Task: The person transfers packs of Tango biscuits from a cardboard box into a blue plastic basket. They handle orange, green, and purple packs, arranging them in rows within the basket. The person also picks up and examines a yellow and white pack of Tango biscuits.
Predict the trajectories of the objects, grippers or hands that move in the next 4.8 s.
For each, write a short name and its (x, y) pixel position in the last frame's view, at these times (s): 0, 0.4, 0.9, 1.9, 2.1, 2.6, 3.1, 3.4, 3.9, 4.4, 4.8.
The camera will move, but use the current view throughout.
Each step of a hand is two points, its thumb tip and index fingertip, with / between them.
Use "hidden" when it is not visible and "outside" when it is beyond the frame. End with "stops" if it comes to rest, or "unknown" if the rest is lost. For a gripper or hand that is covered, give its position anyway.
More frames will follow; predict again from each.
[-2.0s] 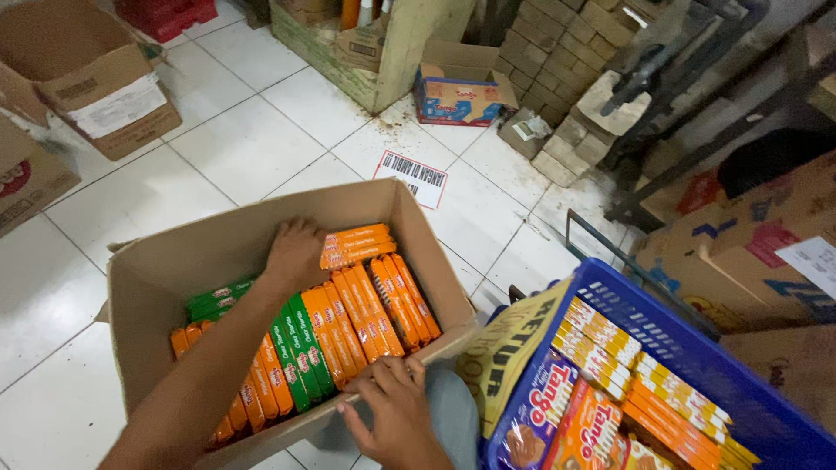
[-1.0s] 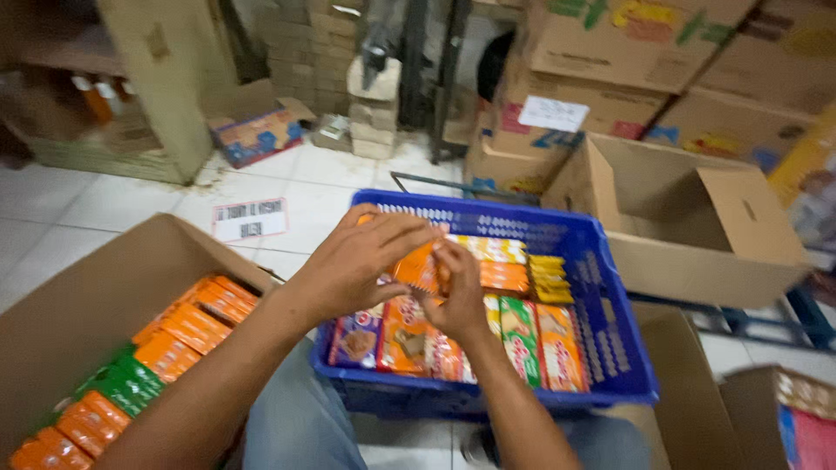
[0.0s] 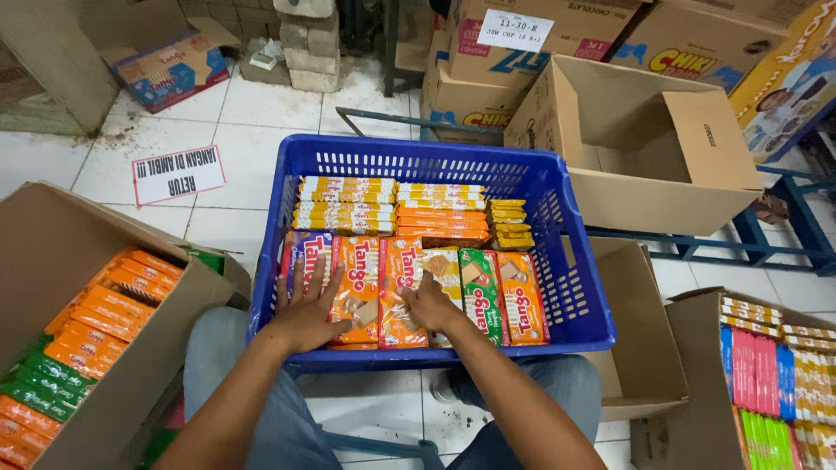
orange Tango pack bunch: outside outside outside outside outside outside outside outside outside outside (27, 361)
left hand: (354, 331)/(341, 275) (377, 311)/(359, 260) (370, 314)/(358, 257) (351, 303)/(348, 256) (343, 342)/(337, 304) (123, 406)/(123, 378) outside outside outside outside outside
right hand: (397, 296)/(421, 281) (383, 338)/(425, 269) (354, 313)/(371, 255) (406, 298)/(405, 258) (405, 297)/(404, 258) (359, 299)/(356, 286) (62, 441)/(26, 417) (95, 428)/(82, 405) (69, 445)/(57, 426) (59, 439)/(38, 418) (235, 355)/(245, 279)

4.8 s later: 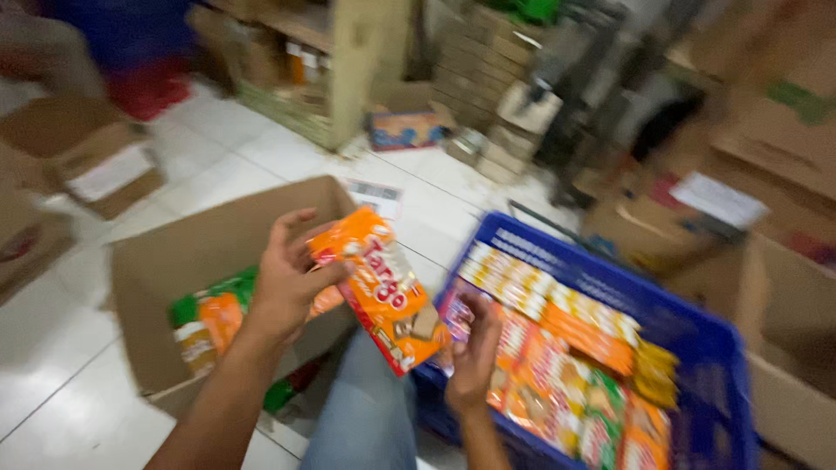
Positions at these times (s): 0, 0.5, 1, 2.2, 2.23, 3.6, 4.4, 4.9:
orange Tango pack bunch: (381, 287) (639, 402) (579, 420) (586, 419) (586, 419) hidden hidden hidden
orange Tango pack bunch: (222, 320) (222, 320) (222, 320) (222, 320) (222, 320) (232, 350) (204, 337) (246, 226)
left hand: (350, 276)/(316, 225) (581, 405)/(584, 362) (539, 432)/(554, 402) (541, 416)/(542, 372) (535, 415)/(531, 373) (224, 347)/(252, 327) (210, 345)/(241, 320) (244, 258)/(231, 240)
right hand: (463, 353)/(475, 304) (645, 397)/(685, 385) (587, 415)/(599, 413) (553, 420)/(581, 381) (548, 418)/(572, 379) (309, 364)/(304, 335) (313, 366)/(305, 336) (322, 345)/(328, 315)

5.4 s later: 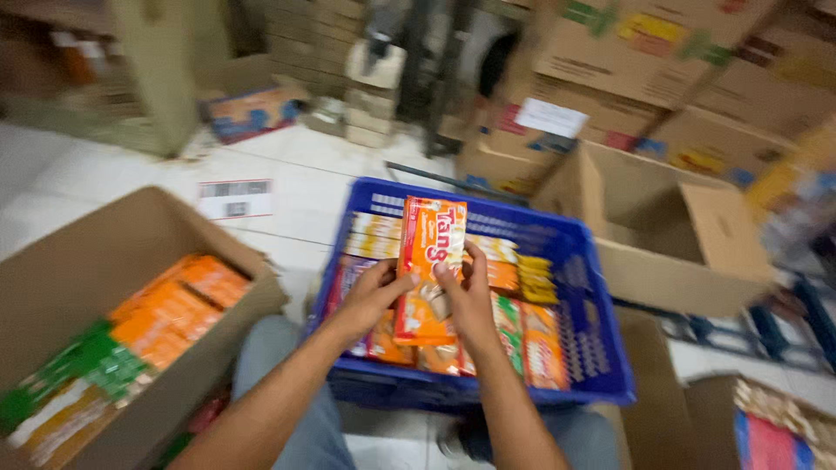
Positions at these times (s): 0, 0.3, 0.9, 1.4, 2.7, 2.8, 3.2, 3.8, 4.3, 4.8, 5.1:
orange Tango pack bunch: (430, 270) (545, 293) (523, 340) (530, 339) (522, 329) stops
green Tango pack bunch: (111, 366) (111, 366) (111, 366) (111, 366) (111, 366) (111, 366) (111, 366) (109, 376) (113, 384) (39, 363) (22, 245)
left hand: (425, 283)/(420, 270) (489, 353)/(491, 321) (484, 373)/(485, 350) (484, 364)/(484, 333) (158, 416)/(166, 396) (118, 406)/(131, 387) (116, 418)/(148, 343) (111, 411)/(156, 371) (136, 400)/(163, 372) (51, 400)/(89, 344) (41, 305)/outside
right hand: (439, 272)/(463, 246) (546, 293)/(565, 279) (521, 342)/(533, 341) (522, 337)/(548, 321) (207, 356)/(197, 328) (184, 377)/(175, 353) (192, 371)/(180, 350) (193, 364)/(178, 344) (190, 364)/(177, 346) (192, 369)/(176, 345) (195, 367)/(183, 339)

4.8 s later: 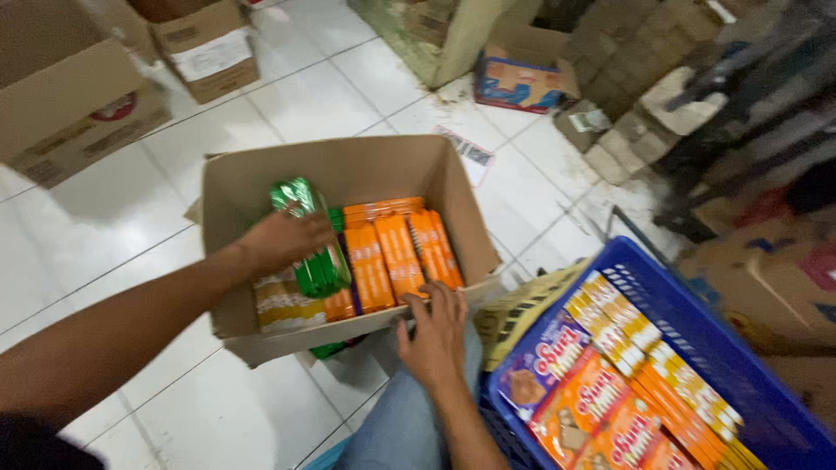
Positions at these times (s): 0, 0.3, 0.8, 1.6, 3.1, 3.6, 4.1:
green Tango pack bunch: (311, 239) (394, 181) (666, 377) outside outside outside outside
left hand: (296, 264)/(338, 241) (362, 224)/(359, 155) (610, 342)/(607, 297) outside outside (442, 469)/(460, 421) (383, 282)/(387, 261)
right hand: (402, 329)/(404, 301) (412, 337)/(420, 309) outside outside outside outside (404, 345)/(408, 310)

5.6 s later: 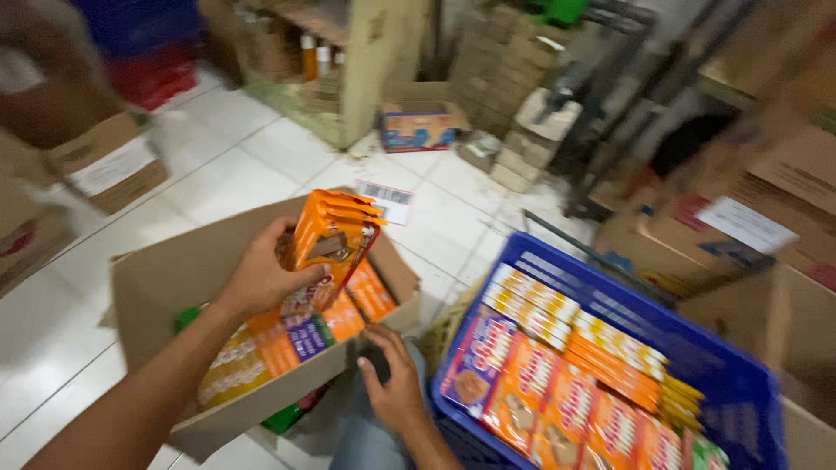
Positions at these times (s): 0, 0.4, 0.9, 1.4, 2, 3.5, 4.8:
orange Tango pack bunch: (327, 248) (515, 326) (560, 295) (541, 281) (537, 267) (552, 271) (552, 271)
orange Tango pack bunch: (341, 315) (341, 315) (341, 315) (341, 315) (341, 315) (341, 315) (386, 253)
left hand: (325, 273)/(313, 241) (513, 356)/(498, 307) (494, 356)/(499, 320) (493, 356)/(496, 319) (493, 353)/(497, 318) (315, 332)/(319, 313) (372, 279)/(358, 237)
right hand: (364, 363)/(363, 339) (517, 359)/(546, 312) (561, 330)/(577, 287) (549, 313)/(550, 276) (545, 295)/(546, 267) (350, 352)/(348, 333) (384, 346)/(409, 303)

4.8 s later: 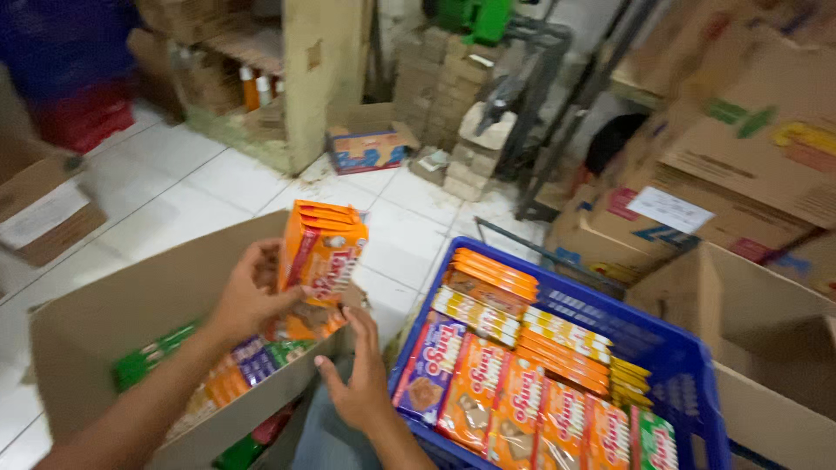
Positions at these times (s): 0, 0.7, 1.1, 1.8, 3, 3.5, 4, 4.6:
orange Tango pack bunch: (319, 268) (539, 304) (490, 291) (492, 292) (490, 300) stops
orange Tango pack bunch: (321, 302) (321, 302) (321, 302) (321, 302) (321, 302) (321, 302) (323, 316) (251, 276)
left hand: (306, 295)/(291, 256) (445, 358)/(452, 330) (447, 359)/(445, 336) (445, 355)/(445, 333) unknown
right hand: (321, 360)/(345, 314) (548, 340)/(546, 309) (491, 321)/(483, 293) (479, 316)/(482, 277) (321, 381)/(320, 337) stops

